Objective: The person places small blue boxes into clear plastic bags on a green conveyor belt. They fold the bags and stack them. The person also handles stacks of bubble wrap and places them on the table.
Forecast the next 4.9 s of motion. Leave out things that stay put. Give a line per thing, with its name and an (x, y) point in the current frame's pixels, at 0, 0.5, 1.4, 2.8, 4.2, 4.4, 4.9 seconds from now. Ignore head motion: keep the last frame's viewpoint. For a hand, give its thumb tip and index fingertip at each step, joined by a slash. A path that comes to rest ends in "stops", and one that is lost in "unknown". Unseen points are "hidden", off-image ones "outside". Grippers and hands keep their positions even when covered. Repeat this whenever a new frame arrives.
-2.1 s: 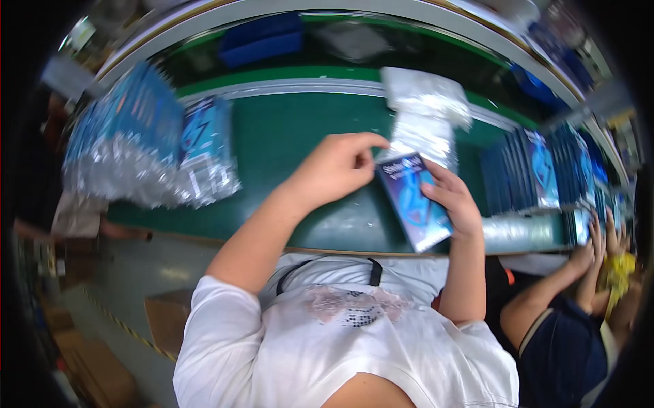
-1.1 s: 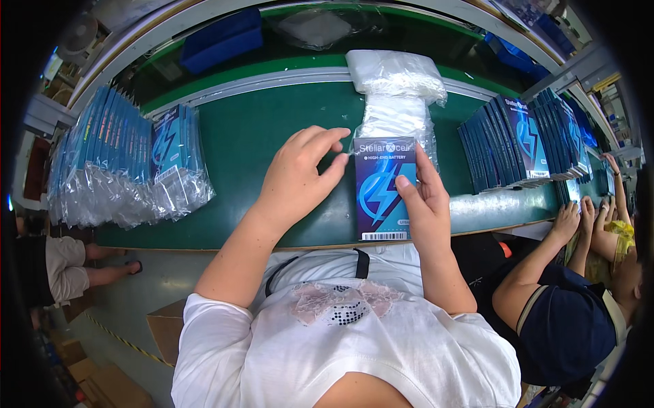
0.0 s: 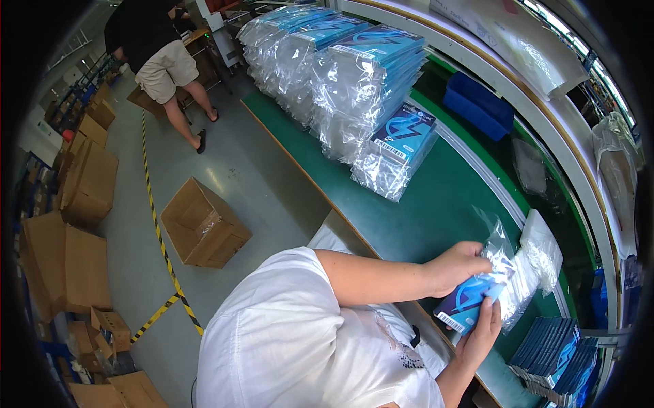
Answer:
blue battery box: (473, 297) (495, 280) (502, 302) (452, 308) (486, 279) (469, 266) (477, 150)
clear plastic bag: (493, 250) (499, 270) (497, 308) (459, 308) (497, 286) (463, 278) (467, 155)
left hand: (492, 268)/(499, 266) (488, 276)/(498, 275) (459, 289)/(463, 292) (432, 313)/(442, 305) (459, 292)/(476, 249) (454, 318)/(519, 256) (449, 162)/(474, 156)
right hand: (487, 300)/(489, 289) (491, 304)/(520, 290) (524, 328)/(535, 321) (486, 313)/(490, 307) (495, 300)/(506, 290) (467, 297)/(470, 275) (488, 293)/(512, 279)

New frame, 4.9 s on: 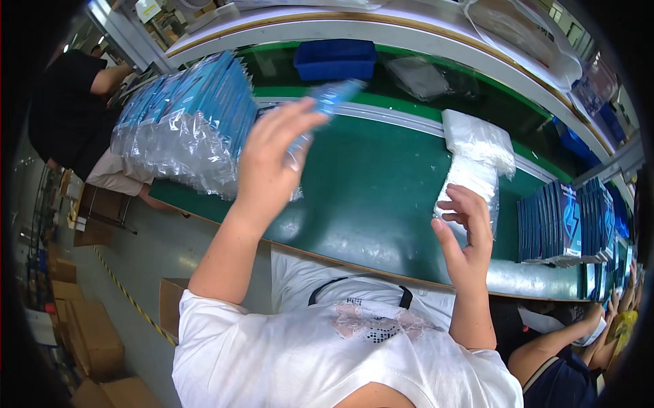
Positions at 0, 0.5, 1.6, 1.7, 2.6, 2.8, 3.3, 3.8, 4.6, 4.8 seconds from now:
blue battery box: (325, 107) (275, 130) hidden hidden hidden hidden (267, 135) stops
blue battery box: (571, 219) (571, 219) (477, 258) (459, 260) (448, 263) (451, 256) (454, 246) (459, 199) (495, 224) (495, 224)
clear plastic bag: (315, 120) (276, 146) hidden hidden hidden hidden (269, 157) stops
clear plastic bag: hidden hidden (489, 209) (489, 209) (489, 209) (489, 209) (464, 202) (484, 191) (494, 229) (492, 229)
left hand: (304, 139)/(320, 117) (284, 159)/(277, 135) (425, 184)/(426, 182) (430, 187)/(432, 184) (426, 193)/(428, 187) (424, 215)/(434, 209) (461, 235)/(463, 221) (467, 241)/(472, 234) (436, 230)/(453, 217) (447, 231)/(462, 217)
right hand: (434, 223)/(449, 194) (478, 241)/(487, 224) (476, 238)/(464, 224) (465, 242)/(454, 221) (447, 249)/(447, 218) (452, 243)/(459, 227) (460, 251)/(456, 254) (542, 234)/(554, 214) (518, 253)/(518, 246) (498, 253)/(518, 236)

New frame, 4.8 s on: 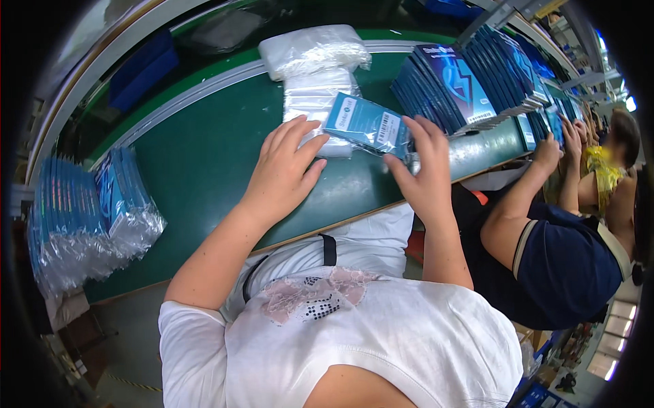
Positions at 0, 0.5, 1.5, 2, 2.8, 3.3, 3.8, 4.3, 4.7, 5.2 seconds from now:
blue battery box: (368, 125) (374, 124) (214, 154) (205, 157) (222, 164) (222, 168) (220, 165) (268, 165) (221, 177) (107, 195)
clear plastic bag: (376, 130) (378, 131) (211, 155) (209, 159) (231, 174) (234, 178) (233, 176) (265, 175) (231, 190) (123, 208)
left hand: (318, 163)/(325, 139) (316, 168)/(317, 153) (221, 152)/(227, 114) (222, 155)/(218, 118) (195, 155)/(233, 126) (198, 155)/(242, 127) (194, 151)/(239, 126) (252, 148)/(285, 142) (220, 193)/(224, 160) (112, 187)/(91, 172)
right hand: (395, 153)/(408, 123) (396, 152)/(399, 146) (276, 206)/(274, 207) (287, 206)/(280, 207) (262, 251)/(235, 217) (279, 218)/(264, 172) (290, 218)/(275, 178) (294, 215)/(285, 211) (269, 255)/(255, 232) (275, 241)/(264, 228)

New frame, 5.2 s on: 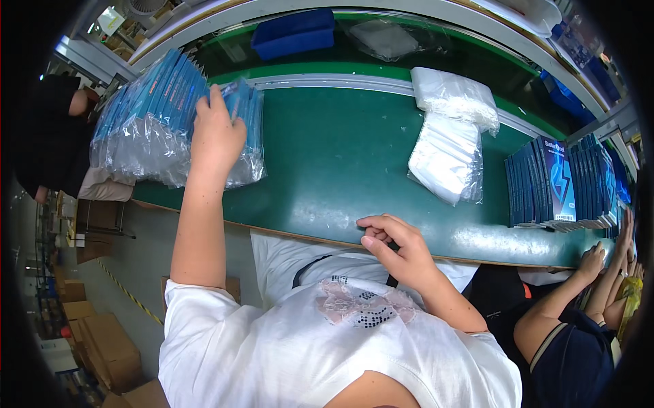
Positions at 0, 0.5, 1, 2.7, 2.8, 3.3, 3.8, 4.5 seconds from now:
blue battery box: (559, 180) (559, 180) (565, 161) (436, 230) (432, 229) (415, 199) (463, 202) (221, 112)
clear plastic bag: (447, 158) (447, 158) (447, 158) (453, 158) (452, 158) (412, 151) (456, 209) (228, 132)
left hand: (234, 114)/(218, 89) (355, 144)/(363, 127) (418, 180)/(430, 175) (411, 190)/(423, 180) (412, 198)/(429, 190) (408, 172)/(414, 163) (420, 191)/(437, 205) (241, 131)/(224, 107)
right hand: (366, 241)/(361, 226) (528, 195)/(535, 180) (550, 162)/(581, 146) (454, 220)/(462, 195) (449, 218)/(457, 195) (413, 225)/(421, 207) (428, 240)/(422, 228) (396, 237)/(385, 218)

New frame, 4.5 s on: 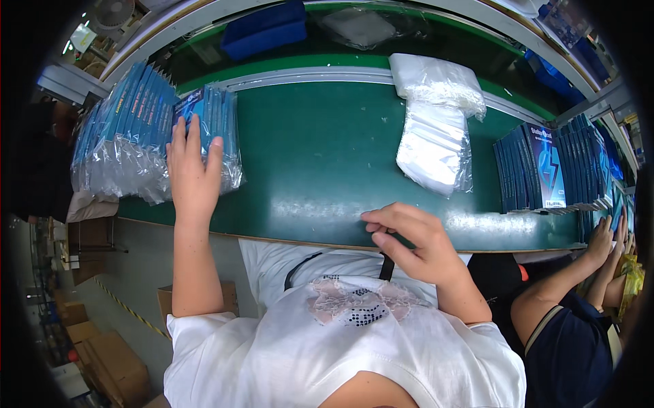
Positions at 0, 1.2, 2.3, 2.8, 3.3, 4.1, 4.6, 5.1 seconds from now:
blue battery box: (547, 166) (440, 230) (417, 169) (431, 190) (185, 120) (192, 114) stops
blue battery box: hidden (544, 168) (544, 168) (544, 168) (544, 168) (537, 151) (421, 234) (431, 209)
clear plastic bag: (433, 148) (449, 143) (407, 124) (424, 198) (198, 142) stops
left hand: (212, 140)/(193, 117) (412, 166)/(417, 159) (405, 164)/(417, 150) (397, 181)/(419, 176) (203, 133)/(195, 108) (398, 174)/(415, 168) (413, 170)/(419, 161) (408, 172)/(415, 165)
right hand: (382, 236)/(369, 218) (455, 220)/(444, 188) (428, 205)/(433, 179) (371, 266)/(357, 233) (372, 253)/(363, 213) (527, 157)/(555, 142) (448, 218)/(434, 187) (453, 194)/(450, 180)

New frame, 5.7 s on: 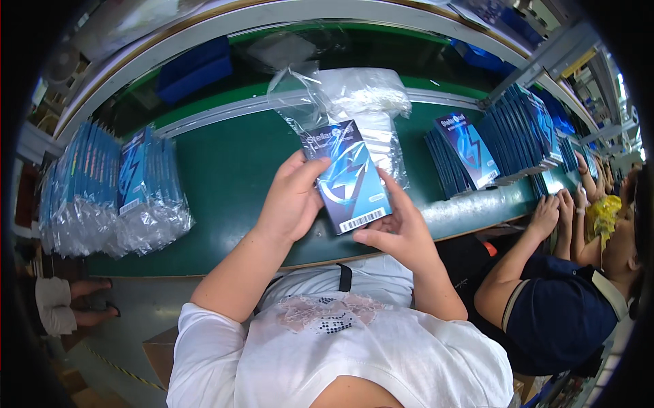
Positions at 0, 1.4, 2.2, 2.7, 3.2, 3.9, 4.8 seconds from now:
blue battery box: (346, 175) (129, 172) (156, 147) (154, 147) (151, 150) (138, 159) (134, 163)
clear plastic bag: (317, 128) (131, 199) (156, 176) (155, 175) (150, 178) (137, 185) (136, 186)
short stack of bagged blue boxes: (155, 194) (155, 194) (172, 184) (171, 184) (166, 189) (155, 186) (156, 184)
left hand: (331, 164)/(342, 149) (116, 216)/(105, 205) (114, 198)/(118, 186) (109, 188)/(113, 175) (106, 194)/(110, 180) (123, 230)/(164, 208) (123, 208)/(153, 198)
right hand: (357, 236)/(376, 172) (311, 226)/(304, 212) (155, 130)/(147, 154) (161, 133)/(156, 153) (159, 133)/(154, 157) (151, 97)/(152, 132) (140, 101)/(136, 127)

